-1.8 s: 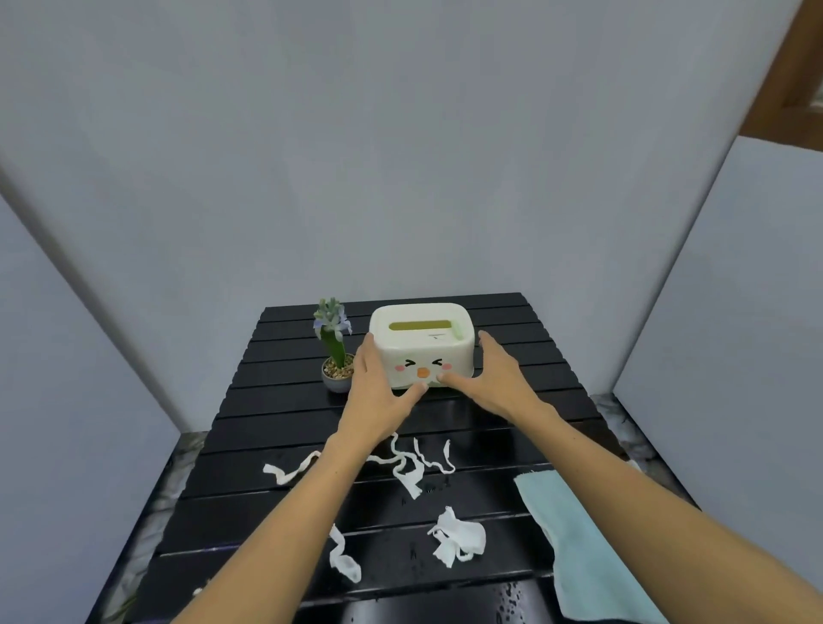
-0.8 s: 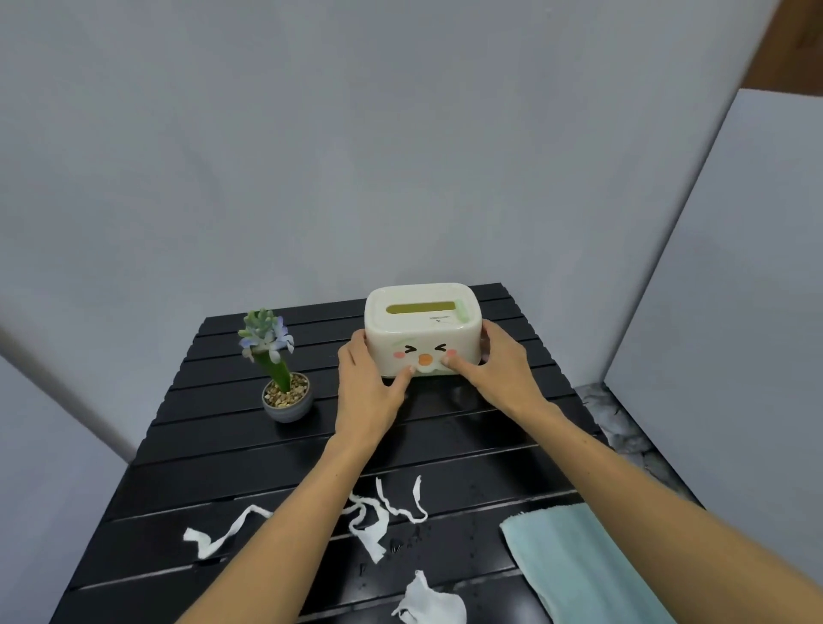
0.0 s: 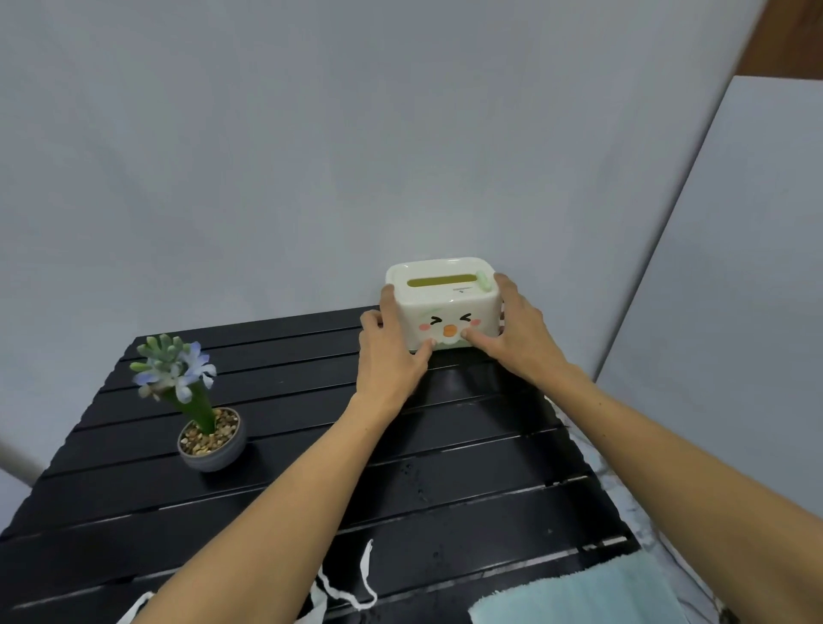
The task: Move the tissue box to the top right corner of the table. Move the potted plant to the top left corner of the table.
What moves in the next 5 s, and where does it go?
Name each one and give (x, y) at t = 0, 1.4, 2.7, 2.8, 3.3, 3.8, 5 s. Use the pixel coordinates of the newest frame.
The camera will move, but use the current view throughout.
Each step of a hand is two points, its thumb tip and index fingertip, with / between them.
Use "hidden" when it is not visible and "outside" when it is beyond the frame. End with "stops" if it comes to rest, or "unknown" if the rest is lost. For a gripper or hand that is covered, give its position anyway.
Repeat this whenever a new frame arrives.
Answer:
small potted plant: (198, 412) (198, 412) (198, 412) (201, 410) (274, 367) (348, 318) (354, 306)
left hand: (433, 341)/(393, 283) (404, 380)/(357, 328) (231, 454)/(181, 411) (233, 453)/(185, 410) (302, 406)/(261, 363) (371, 356)/(337, 322) (360, 389)/(320, 353)
right hand: (460, 334)/(489, 278) (437, 363)/(468, 296) (261, 486)/(290, 423) (256, 489)/(290, 422) (326, 432)/(349, 376) (396, 390)/(415, 345) (388, 412)/(412, 366)

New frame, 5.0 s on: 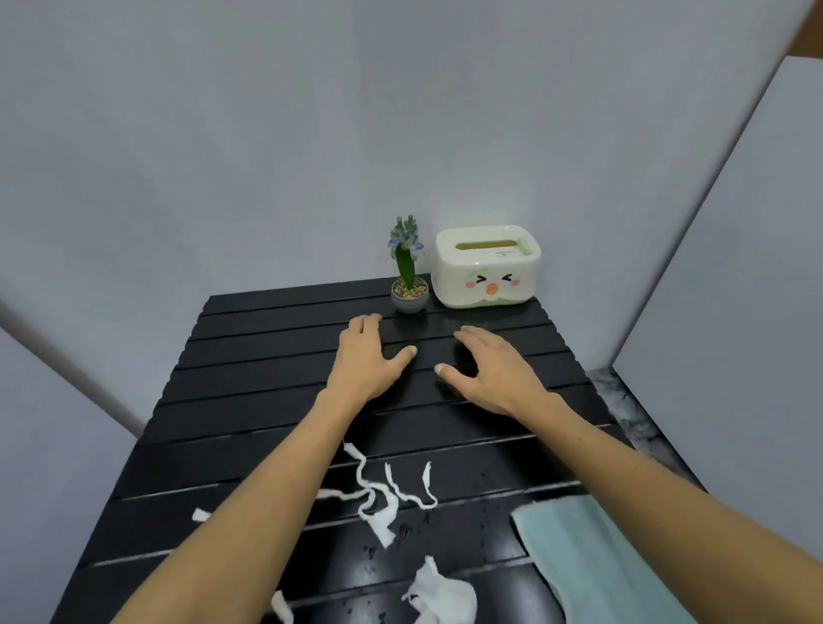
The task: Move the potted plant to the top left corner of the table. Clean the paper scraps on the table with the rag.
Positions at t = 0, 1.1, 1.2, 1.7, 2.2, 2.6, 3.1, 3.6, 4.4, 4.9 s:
light blue rag: (592, 560) (592, 560) (592, 560) (586, 540) (400, 575) (335, 618) (541, 468) (444, 462) (294, 557) (561, 468)
crumpled white paper wad: (441, 594) (441, 594) (441, 594) (441, 594) (441, 594) (441, 594) (441, 594) (441, 594) outside outside
small twisted paper scrap: (280, 607) (280, 607) (280, 607) (280, 607) (280, 607) outside outside outside hidden hidden
forked white paper strip: (374, 502) (374, 502) (374, 502) (374, 502) (374, 502) (316, 527) (318, 536) (318, 536) outside outside
thin curved paper strip: (415, 497) (415, 497) (415, 497) (415, 497) (415, 497) (415, 497) (415, 497) (392, 486) (325, 542) (278, 581)
wavy white paper strip: (202, 515) (202, 515) (202, 515) (202, 515) (202, 515) (202, 515) (202, 515) (202, 515) outside outside
left hand: (413, 346)/(376, 315) outside outside outside outside outside outside outside outside outside
right hand: (438, 365)/(457, 329) outside/(611, 560) outside/(648, 562) (572, 607)/(590, 533) outside/(385, 564) outside (562, 512)/(548, 537) (416, 480)/(418, 454) (270, 568)/(300, 615) (590, 495)/(584, 538)

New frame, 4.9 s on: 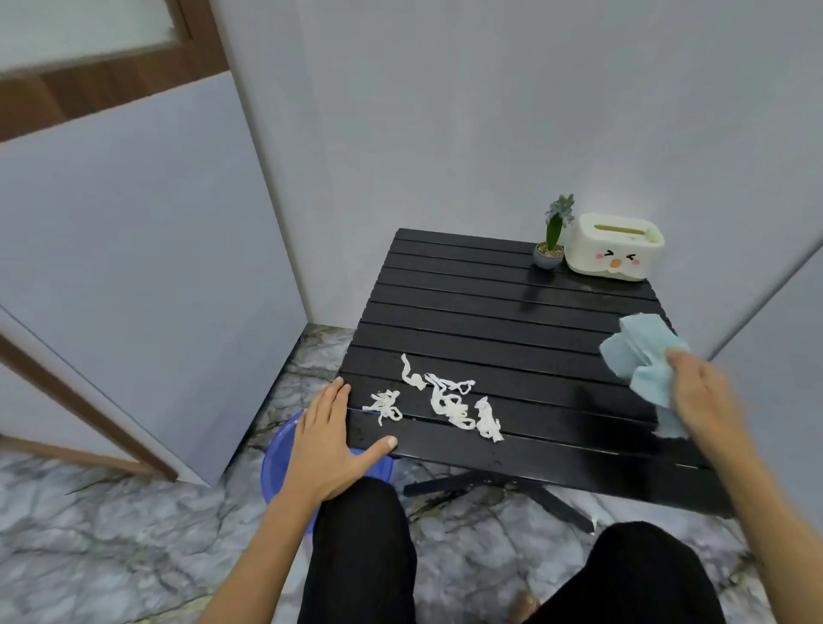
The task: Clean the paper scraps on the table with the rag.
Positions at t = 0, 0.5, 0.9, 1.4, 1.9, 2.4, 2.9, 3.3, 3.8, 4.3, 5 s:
light blue rag: (649, 364) (666, 444) (506, 423) (413, 390) (369, 383) (335, 372) (320, 329) (433, 339) (444, 354) (397, 364) (468, 417)
crumpled white paper wad: (486, 419) (486, 419) (465, 413) hidden hidden hidden hidden hidden hidden hidden hidden
left hand: (392, 437)/(346, 382) (391, 438)/(346, 382) (382, 432)/(343, 380) (334, 415)/(308, 378) (302, 400)/(279, 375) (285, 405)/(262, 384) (278, 392)/(257, 374) (362, 388)/(340, 354) (363, 386)/(344, 355) (357, 382)/(341, 354) (336, 398)/(326, 371)
right hand: (673, 349)/(660, 380) (638, 439)/(644, 415) (491, 410)/(503, 392) (400, 378)/(410, 363) (354, 372)/(357, 369) (317, 361)/(323, 355) (329, 311)/(312, 324) (439, 330)/(432, 344) (409, 351)/(433, 325) (372, 367)/(372, 339) (432, 418)/(447, 382)

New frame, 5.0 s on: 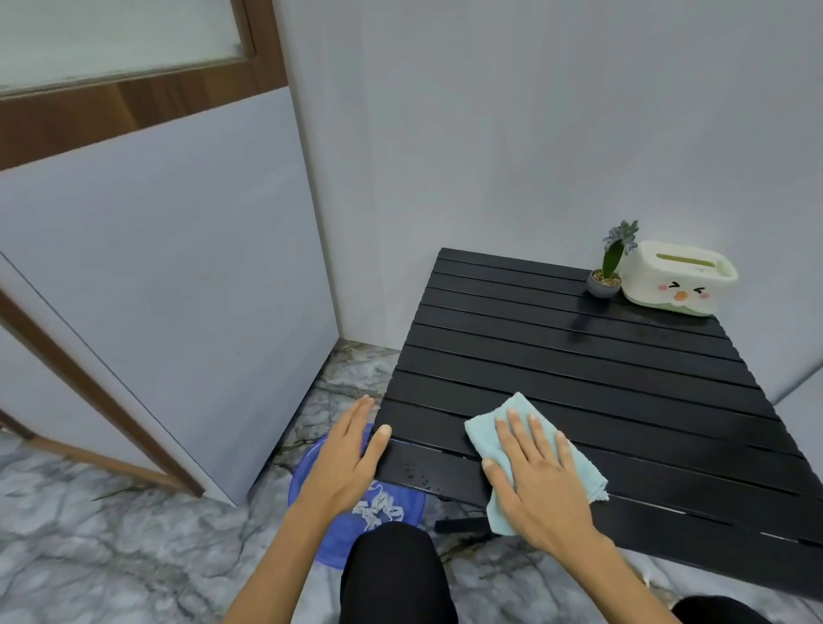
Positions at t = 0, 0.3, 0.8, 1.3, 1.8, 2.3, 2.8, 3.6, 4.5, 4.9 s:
light blue rag: (530, 461) (459, 460) (445, 473) (518, 478) (505, 426) (539, 477) (535, 443) (652, 462) (570, 458) (589, 500)
left hand: (385, 428)/(372, 396) (348, 427)/(338, 404) (353, 422)/(342, 398) (419, 422)/(407, 390) (442, 421)/(428, 385) (443, 422)/(430, 388) (448, 420)/(431, 388) (521, 420)/(502, 385) stops
right hand: (490, 459)/(502, 418) (419, 472)/(427, 439) (419, 495)/(398, 453) (493, 489)/(484, 446) (478, 401)/(501, 370) (526, 465)/(534, 433) (522, 415)/(543, 385) (655, 432)/(673, 406) (580, 425)/(603, 398) (598, 477)/(602, 447)

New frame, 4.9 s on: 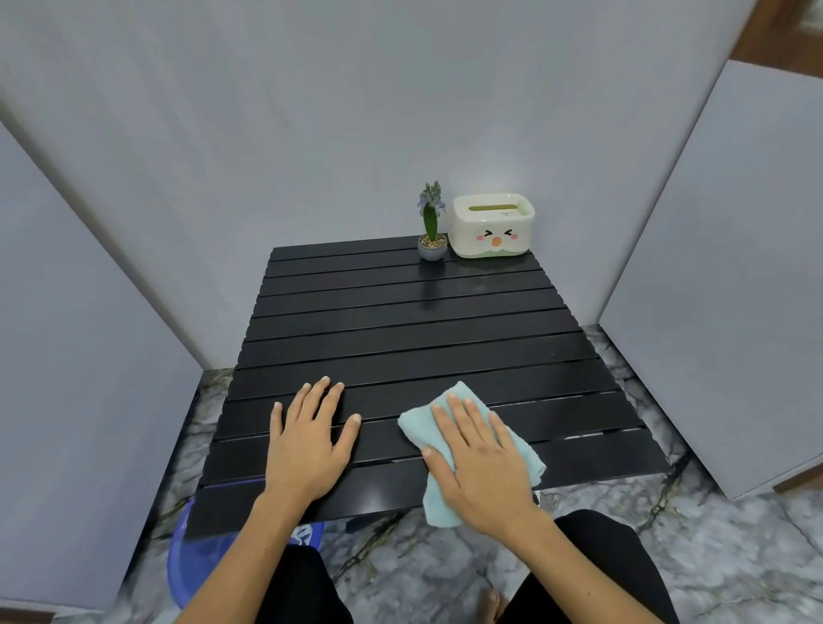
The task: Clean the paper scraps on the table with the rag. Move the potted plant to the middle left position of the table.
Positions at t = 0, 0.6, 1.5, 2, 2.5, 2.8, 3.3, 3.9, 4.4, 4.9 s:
small potted plant: (431, 226) (431, 226) (431, 226) (431, 226) (431, 226) (431, 226) (431, 226) (431, 226) (425, 232) (385, 259)
light blue rag: (467, 450) (566, 417) (581, 422) (580, 407) (578, 406) (546, 370) stops
left hand: (352, 416)/(339, 384) (353, 417)/(339, 385) (411, 420)/(393, 386) (453, 416)/(429, 375) (446, 419)/(428, 398) (429, 381)/(414, 352) (419, 306)/(405, 281) (446, 257)/(418, 233) (440, 257)/(422, 240) (403, 282)/(383, 260)
right hand: (431, 445)/(440, 410) (531, 399)/(551, 366) (550, 411)/(556, 371) (547, 402)/(544, 358) (540, 403)/(539, 371) (500, 356)/(509, 316) (444, 290)/(459, 259) (439, 290)/(452, 264) stops

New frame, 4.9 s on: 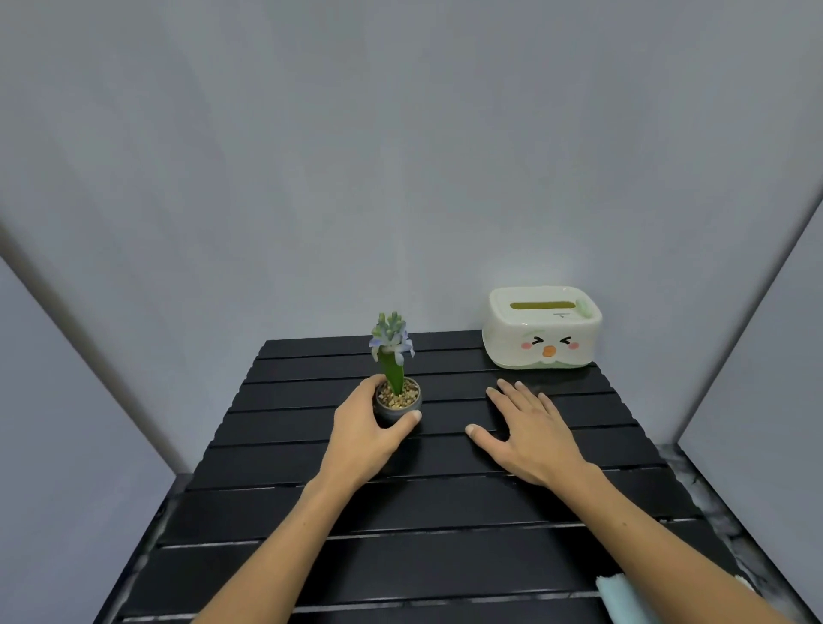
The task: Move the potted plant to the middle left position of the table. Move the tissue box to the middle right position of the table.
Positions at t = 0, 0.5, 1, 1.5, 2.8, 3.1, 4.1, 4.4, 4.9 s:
cream tissue box with face: (543, 328) (543, 328) (543, 328) (543, 328) (543, 328) (543, 328) (533, 360) (520, 389) (493, 422)
small potted plant: (395, 376) (346, 413) (338, 419) stops
left hand: (417, 412)/(392, 376) (370, 454)/(345, 411) (364, 463)/(337, 418) (367, 463)/(338, 417) (462, 476)/(422, 416) (515, 403)/(462, 353) (513, 391)/(483, 355) (496, 426)/(462, 378) (461, 468)/(429, 408)
right hand: (471, 422)/(489, 383) (469, 440)/(485, 399) (457, 457)/(475, 413) (456, 459)/(474, 412) (570, 431)/(586, 396) (572, 385)/(607, 352) (561, 397)/(590, 370) (556, 438)/(586, 394) (535, 478)/(561, 431)

